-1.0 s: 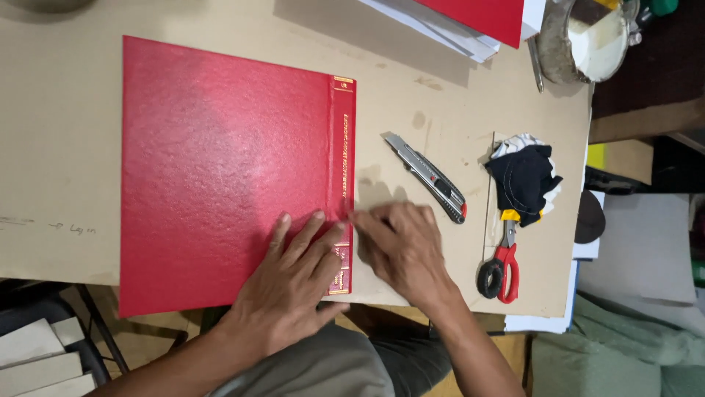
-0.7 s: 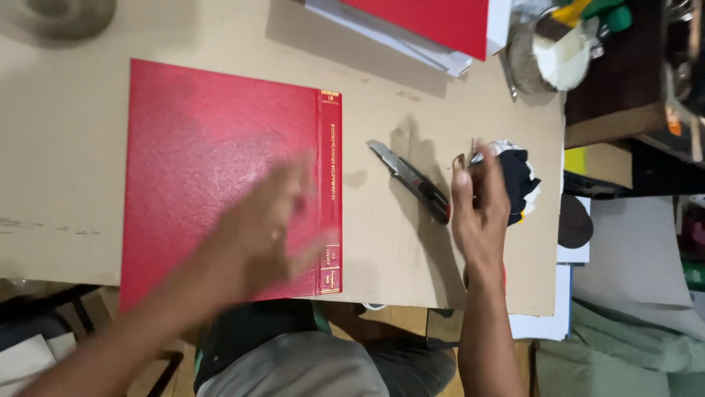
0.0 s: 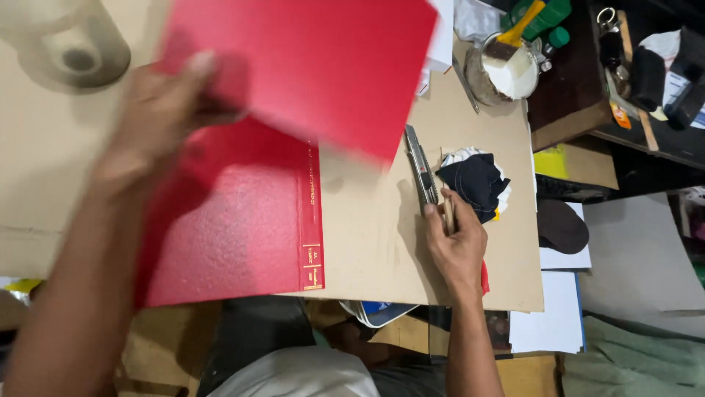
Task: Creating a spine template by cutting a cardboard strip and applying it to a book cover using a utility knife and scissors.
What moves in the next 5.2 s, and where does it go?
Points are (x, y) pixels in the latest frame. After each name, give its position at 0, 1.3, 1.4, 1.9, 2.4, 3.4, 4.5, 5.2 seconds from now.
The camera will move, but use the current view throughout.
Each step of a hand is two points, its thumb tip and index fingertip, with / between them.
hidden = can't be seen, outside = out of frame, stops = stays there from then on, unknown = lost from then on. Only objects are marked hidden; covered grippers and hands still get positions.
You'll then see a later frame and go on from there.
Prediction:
red book cover with gold spine lettering: (297, 64) (237, 189) (231, 189) (211, 184) (214, 197) stops
small thin scraping tool: (448, 213) (357, 233) (343, 233) (326, 238) (325, 210) (308, 221) (309, 211) (310, 211)
left hand: (210, 58)/(233, 88) (326, 291)/(319, 210) (319, 289)/(311, 210) (305, 279)/(286, 203) (301, 307)/(294, 235) (298, 293)/(308, 253) (304, 294)/(311, 249) (304, 293)/(311, 249)
right hand: (431, 209)/(441, 191) (363, 245)/(356, 226) (348, 243)/(343, 228) (334, 249)/(328, 228) (329, 219)/(326, 203) (324, 222)/(304, 214) (318, 211)/(308, 206) (327, 213)/(306, 202)

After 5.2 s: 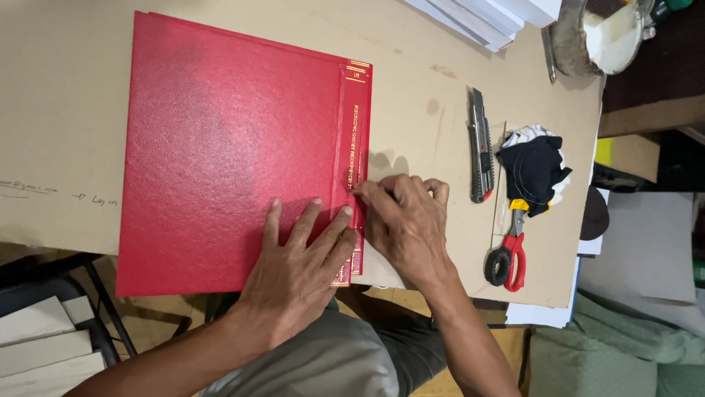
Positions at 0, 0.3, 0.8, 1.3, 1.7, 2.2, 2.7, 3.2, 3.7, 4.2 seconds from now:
red book cover with gold spine lettering: (242, 161) (242, 161) (242, 161) (242, 161) (242, 161) (242, 161) (242, 161) (242, 164) (195, 149) (190, 145)
small thin scraping tool: (356, 192) (354, 198) (356, 197) (354, 205) (367, 197) (349, 192) (354, 192) (403, 222) (380, 198) (360, 182)
left hand: (336, 280)/(350, 234) (337, 278)/(348, 235) (335, 279)/(349, 236) (331, 284)/(335, 248) (336, 286)/(338, 253) (337, 282)/(339, 249) (333, 287)/(339, 250) (332, 298)/(326, 225) (300, 289)/(280, 198) (347, 298)/(349, 233)
right hand: (374, 195)/(355, 183) (377, 198)/(355, 192) (375, 199)/(356, 190) (382, 206)/(357, 199) (375, 198)/(368, 189) (363, 195)/(352, 184) (366, 196)/(353, 186) (409, 232)/(408, 213) (387, 204)/(380, 193) (373, 184)/(359, 175)

